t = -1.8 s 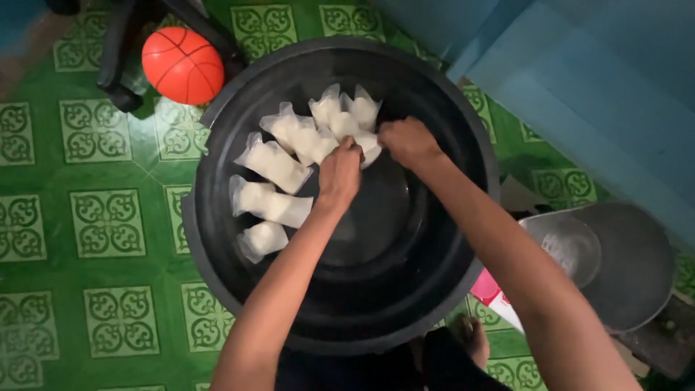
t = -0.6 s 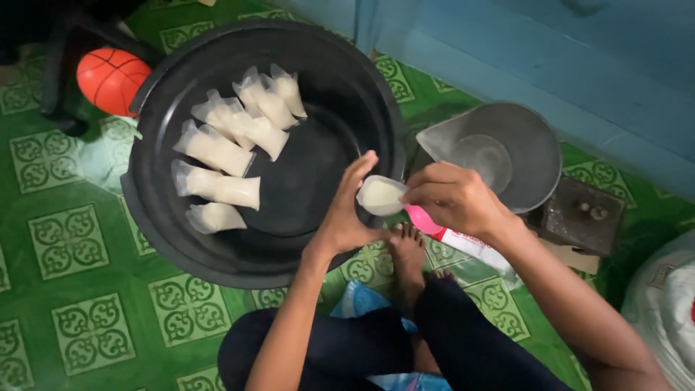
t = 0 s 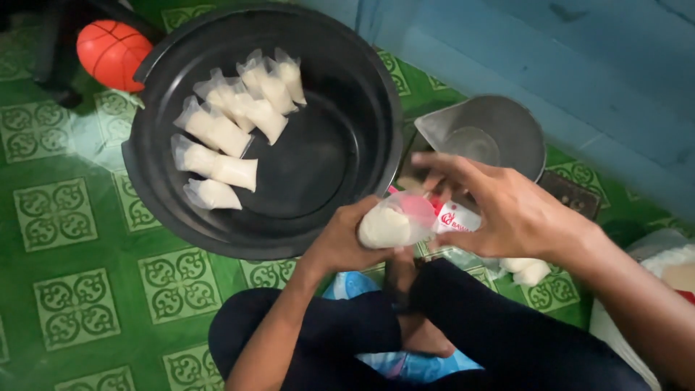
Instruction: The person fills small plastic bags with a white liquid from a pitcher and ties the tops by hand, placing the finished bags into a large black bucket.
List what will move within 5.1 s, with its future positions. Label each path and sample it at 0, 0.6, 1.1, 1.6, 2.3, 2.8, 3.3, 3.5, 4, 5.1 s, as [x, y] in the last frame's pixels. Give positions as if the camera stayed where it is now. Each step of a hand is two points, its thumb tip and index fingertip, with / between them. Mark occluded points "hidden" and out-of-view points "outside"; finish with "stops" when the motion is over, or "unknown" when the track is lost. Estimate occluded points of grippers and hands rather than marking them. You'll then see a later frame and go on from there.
small clear plastic bag with white filling: [388, 226] [386, 246] [377, 251] [380, 243] [381, 229] [365, 230] [369, 249] [366, 253] [376, 252] [368, 261]
left hand: [402, 254]/[394, 212] [395, 276]/[392, 228] [389, 283]/[384, 250] [395, 267]/[392, 220] [400, 245]/[380, 211] [404, 252]/[389, 215] [389, 273]/[381, 249] [380, 281]/[377, 255] [385, 279]/[392, 234] [382, 294]/[386, 257]
right hand: [441, 248]/[419, 158] [406, 278]/[430, 230] [411, 271]/[432, 264] [422, 239]/[430, 253] [392, 256]/[396, 217] [390, 220]/[388, 224] [397, 264]/[414, 254] [400, 261]/[422, 257] [422, 249]/[438, 252] [401, 259]/[418, 252]

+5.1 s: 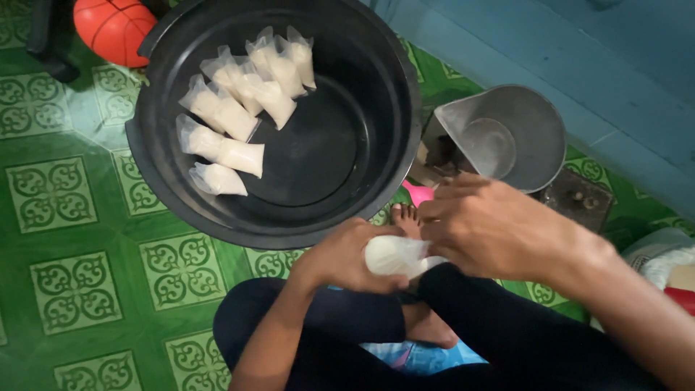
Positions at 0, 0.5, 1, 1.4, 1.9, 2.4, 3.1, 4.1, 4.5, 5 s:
small clear plastic bag with white filling: [392, 255] [391, 224] [404, 195] [414, 180] [414, 181] [415, 183] hidden [413, 197] [410, 232] [399, 190]
left hand: [407, 289]/[409, 251] [406, 251]/[405, 213] [406, 180]/[411, 173] [417, 165]/[421, 164] [405, 205]/[398, 141] [379, 188]/[387, 192] [379, 207]/[377, 200] [383, 205]/[377, 215] [411, 210]/[393, 231] [393, 181]/[392, 176]
right hand: [428, 254]/[446, 248] [425, 238]/[420, 211] [420, 182]/[421, 176] [436, 176]/[442, 171] [421, 173]/[431, 173] [432, 194]/[434, 172] [409, 205]/[422, 176] [446, 194]/[451, 199] [422, 214]/[450, 226] [425, 195]/[425, 203]

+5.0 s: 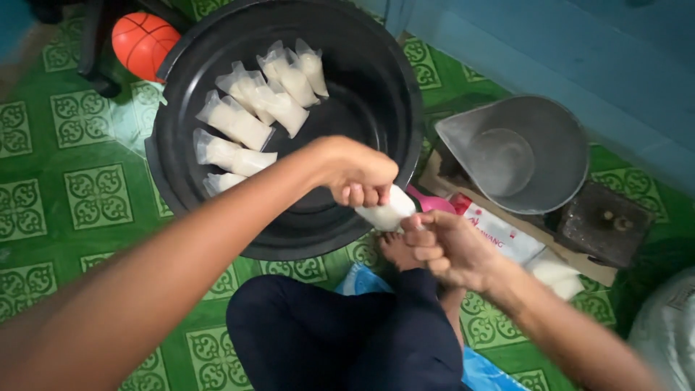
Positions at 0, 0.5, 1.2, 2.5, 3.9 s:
small clear plastic bag with white filling: [389, 210] [390, 209] [391, 207] [469, 131] [404, 185]
left hand: [383, 200]/[381, 196] [457, 205]/[448, 201] [352, 215]/[353, 213] [470, 180]/[460, 179] [399, 184]/[400, 200]
right hand: [417, 215]/[416, 223] [412, 209]/[414, 222] [418, 204]/[433, 200] [418, 219]/[432, 231] [424, 176]/[417, 192]

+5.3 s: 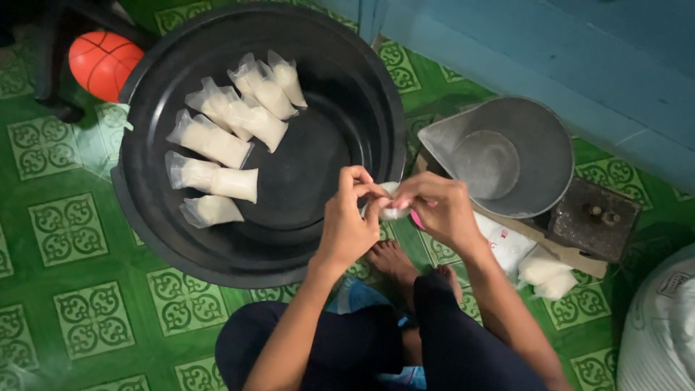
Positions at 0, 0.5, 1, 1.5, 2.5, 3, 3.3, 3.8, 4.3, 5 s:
small clear plastic bag with white filling: [392, 202] [391, 201] [400, 219] [390, 199] [389, 207] [383, 223] [383, 218] stops
left hand: [387, 195]/[369, 184] [383, 197]/[378, 191] [394, 221]/[400, 219] [379, 204]/[383, 206] [390, 213]/[385, 200] [382, 210]/[375, 213] [378, 197]/[372, 212] [376, 203]/[367, 216] [367, 205]/[365, 217] [376, 208]/[366, 213]
right hand: [396, 198]/[397, 206] [398, 209]/[402, 213] [410, 231]/[410, 227] [401, 216]/[397, 216] [412, 200]/[402, 202] [401, 213]/[404, 209] [410, 208]/[400, 215] [408, 218]/[404, 226] [462, 366]/[439, 346] [368, 256]/[365, 250]

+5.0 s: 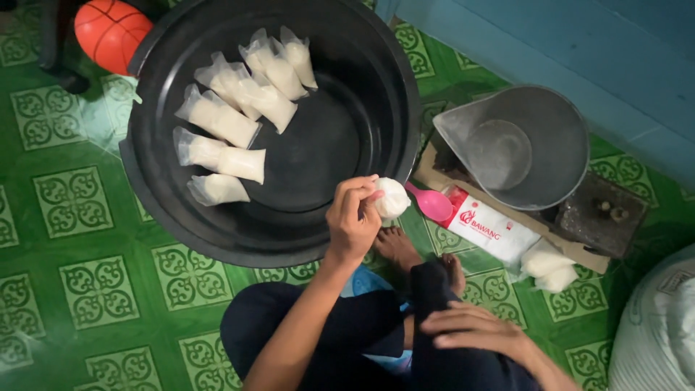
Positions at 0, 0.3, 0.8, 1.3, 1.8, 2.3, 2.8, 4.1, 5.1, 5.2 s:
left hand: [384, 190]/[373, 195] [386, 187]/[375, 193] [381, 196]/[378, 199] [295, 318]/[250, 307] [281, 312]/[255, 280] [261, 342]/[224, 321] [390, 208]/[404, 190] [370, 203]/[364, 222] [383, 195]/[391, 196] [387, 196]/[394, 197]
right hand: [369, 240]/[366, 234] outside/[478, 368] [406, 212]/[407, 188] [391, 200]/[400, 197] [393, 203]/[400, 198] [396, 201]/[401, 197] [397, 206]/[405, 194] [419, 214]/[421, 206] [384, 193]/[399, 190] [382, 209]/[397, 190]

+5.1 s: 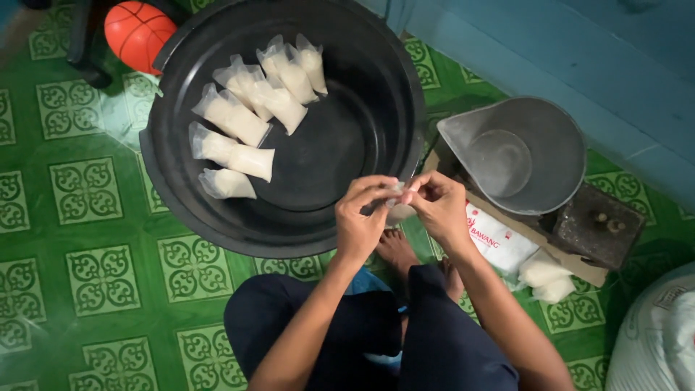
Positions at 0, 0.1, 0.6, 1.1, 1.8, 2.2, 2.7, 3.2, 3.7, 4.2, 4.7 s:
small clear plastic bag with white filling: [399, 204] [398, 203] [403, 197] [402, 194] [401, 198] [400, 195] [403, 190] [402, 194] [395, 193] [391, 195] [407, 202]
left hand: [392, 192]/[400, 192] [396, 193]/[403, 194] [399, 187]/[406, 189] [400, 185]/[407, 185] [399, 185]/[399, 157] [398, 190]/[394, 155] [397, 205]/[413, 194] [396, 191]/[394, 190] [379, 185]/[378, 184] [398, 225]/[389, 169] [422, 235]/[393, 194]
right hand: [393, 191]/[407, 190] [389, 206]/[404, 190] [405, 187]/[412, 180] [411, 187]/[406, 181] [422, 186]/[403, 196] [411, 194]/[408, 192] [407, 205]/[410, 212] [412, 194]/[412, 202] [410, 197]/[405, 206] [404, 204]/[409, 204] [428, 185]/[375, 215]

